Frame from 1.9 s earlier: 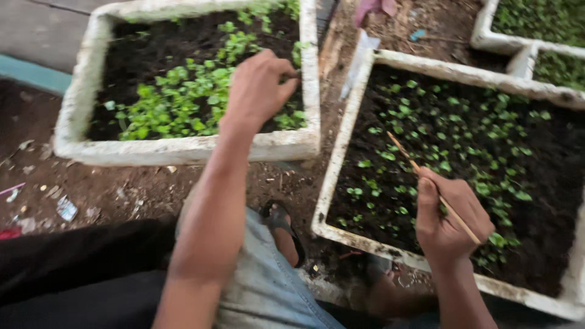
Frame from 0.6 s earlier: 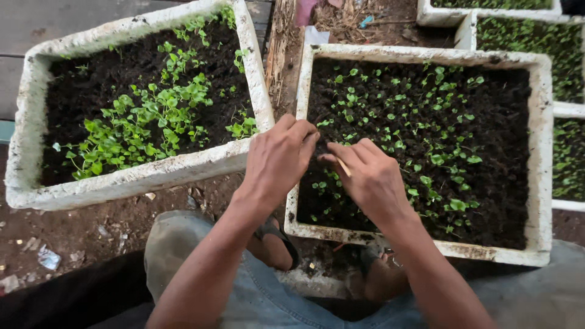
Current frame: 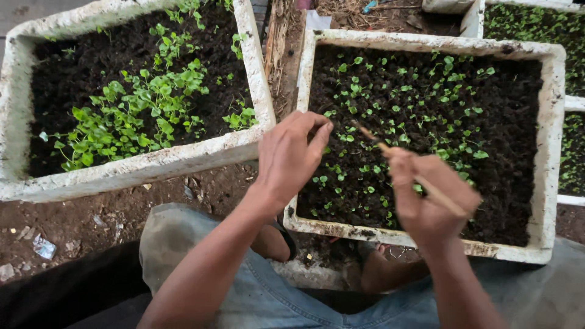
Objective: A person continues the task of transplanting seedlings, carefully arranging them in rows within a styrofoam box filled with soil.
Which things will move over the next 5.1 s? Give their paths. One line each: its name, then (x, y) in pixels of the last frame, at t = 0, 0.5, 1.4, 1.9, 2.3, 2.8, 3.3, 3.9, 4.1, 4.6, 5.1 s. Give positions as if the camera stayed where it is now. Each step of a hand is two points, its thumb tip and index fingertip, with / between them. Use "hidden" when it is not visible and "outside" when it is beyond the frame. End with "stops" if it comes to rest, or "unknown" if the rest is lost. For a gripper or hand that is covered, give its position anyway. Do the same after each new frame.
thin wooden stick: (409, 168) (368, 177) (365, 178) (363, 171) (382, 176) (403, 178) (378, 184) stops
left hand: (328, 128)/(326, 125) (321, 129)/(318, 130) (322, 136)/(321, 129) (326, 140)/(329, 132) (303, 134)/(312, 114) (148, 85)/(153, 74) (222, 89)/(212, 68) (226, 88)/(213, 71) (211, 78)/(207, 76) (221, 82)/(216, 79) (200, 74)/(196, 72)
right hand: (397, 159)/(393, 160) (357, 170)/(355, 166) (359, 171)/(354, 159) (354, 164)/(349, 150) (371, 166)/(369, 161) (396, 166)/(384, 160) (371, 176)/(371, 180) (368, 174)/(366, 174) (369, 176)/(369, 177) (363, 176)/(362, 178) (364, 176)/(365, 179)

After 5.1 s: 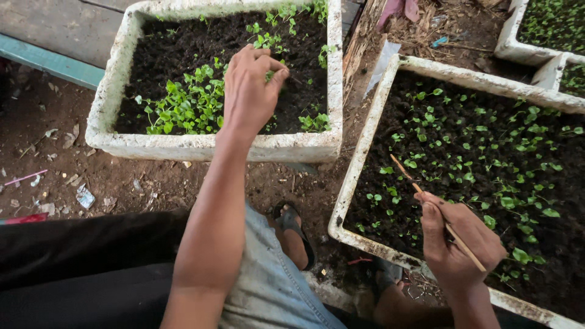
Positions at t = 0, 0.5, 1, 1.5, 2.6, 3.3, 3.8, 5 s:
thin wooden stick: (438, 213) (473, 197) (448, 206) (446, 211) (417, 248) (405, 234) (404, 280) (388, 260)
left hand: (285, 74)/(282, 71) (411, 157)/(409, 151) (435, 203)/(438, 197) (425, 214)/(448, 188) (341, 191)/(343, 186) (353, 207)/(341, 212) (345, 208)/(346, 215) (311, 165)/(315, 158)
right hand: (430, 203)/(427, 206) (439, 208)/(448, 180) (423, 213)/(420, 208) (420, 215)/(419, 207) (400, 247)/(392, 234) (384, 232)/(387, 223) (394, 278)/(398, 268) (380, 257)/(376, 238)

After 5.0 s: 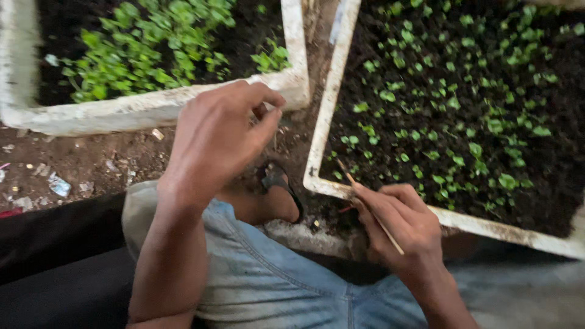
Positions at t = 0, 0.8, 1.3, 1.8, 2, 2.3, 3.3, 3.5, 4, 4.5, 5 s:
thin wooden stick: (370, 207) (385, 215) (426, 213) (435, 210) (434, 207) (440, 209) (437, 201) (407, 189) (369, 164) (400, 181) (383, 194)
left hand: (274, 113)/(279, 105) (259, 30)/outside (252, 20)/(251, 7) (256, 15)/(257, 15) (260, 18)/(258, 11) (262, 15)/(265, 13) (257, 16)/(257, 17) (304, 57)/(309, 52) (347, 111)/(345, 108) (355, 119)/(355, 116) (333, 140)/(329, 135)
right hand: (362, 206)/(356, 186) (374, 209)/(370, 194) (410, 206)/(409, 197) (422, 197)/(418, 189) (420, 194)/(419, 185) (433, 196)/(425, 192) (426, 188)/(421, 181) (391, 181)/(390, 172) (351, 157)/(350, 152) (381, 165)/(380, 165) (371, 189)/(374, 178)

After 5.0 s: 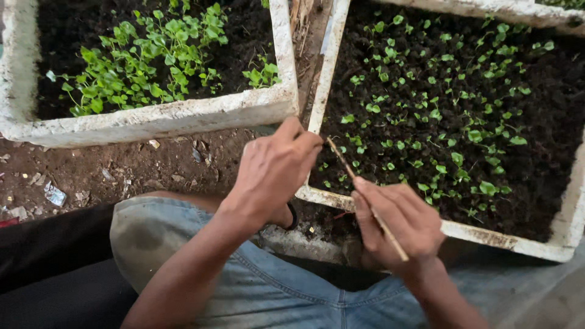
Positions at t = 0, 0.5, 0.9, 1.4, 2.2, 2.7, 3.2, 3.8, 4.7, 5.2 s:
thin wooden stick: (367, 199) (349, 196) (346, 196) (352, 215) (373, 200) (382, 199) (400, 195) (453, 171) (414, 172) (412, 162)
small green seedling: hidden hidden hidden hidden hidden hidden outside (398, 156) (378, 165) (345, 145)
left hand: (320, 148)/(316, 142) (322, 153)/(321, 130) (279, 119)/(284, 106) (203, 41)/(197, 20) outside outside outside (396, 171)/(389, 166) (368, 182)/(377, 120) (344, 157)/(347, 145)
right hand: (356, 194)/(358, 184) (341, 194)/(340, 179) (334, 194)/(335, 179) (338, 199)/(339, 195) (368, 203)/(364, 190) (373, 197)/(375, 188) (396, 185)/(391, 180) (397, 204)/(432, 163) (384, 184)/(390, 175) (389, 173)/(385, 159)

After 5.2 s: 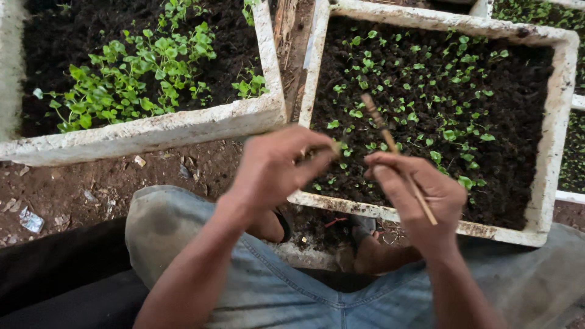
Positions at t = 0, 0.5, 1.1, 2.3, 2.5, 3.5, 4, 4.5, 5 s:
thin wooden stick: (399, 159) (365, 155) (346, 153) (350, 184) (353, 182) (381, 191) (388, 193) (384, 194) (388, 185)
small green seedling: (336, 146) (298, 130) (315, 135) stops
left hand: (336, 158)/(338, 147) (296, 133)/(295, 130) (310, 140)/(309, 135) (316, 141)/(317, 129) (275, 103)/(280, 90) (229, 3)/outside outside (224, 0)/outside outside
right hand: (379, 171)/(374, 158) (350, 152)/(347, 149) (328, 156)/(330, 145) (342, 172)/(336, 167) (341, 176)/(339, 169) (377, 184)/(373, 184) (382, 181)/(379, 182) (377, 186)/(376, 187) (381, 182)/(381, 177)

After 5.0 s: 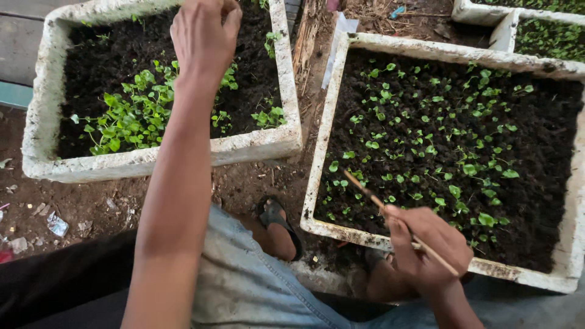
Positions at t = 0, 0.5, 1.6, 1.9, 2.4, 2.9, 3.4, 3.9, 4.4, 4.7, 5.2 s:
thin wooden stick: (400, 223) (404, 191) (393, 161) (393, 168) (391, 166) (380, 206) (368, 201) (359, 199) (370, 215) stops
small green seedling: hidden (338, 107) (372, 159) (372, 162) (359, 159) (348, 162) (339, 165) (332, 168) stops
left hand: (235, 12)/(233, 18) (335, 108)/(341, 101) (363, 157)/(368, 149) (365, 166)/(370, 152) (350, 158)/(354, 151) (332, 151)/(327, 152) (332, 148)/(324, 154) (320, 144)/(330, 132) (188, 68)/(186, 53) (201, 55)/(187, 42) (219, 51)/(218, 37)
right hand: (393, 219)/(393, 214) (396, 188)/(391, 180) (377, 164)/(383, 149) (376, 168)/(380, 160) (382, 166)/(379, 156) (373, 201)/(368, 193) (361, 199)/(356, 184) (350, 196)/(346, 186) (363, 208)/(363, 201) (362, 210)/(361, 205) (366, 206)/(365, 201)

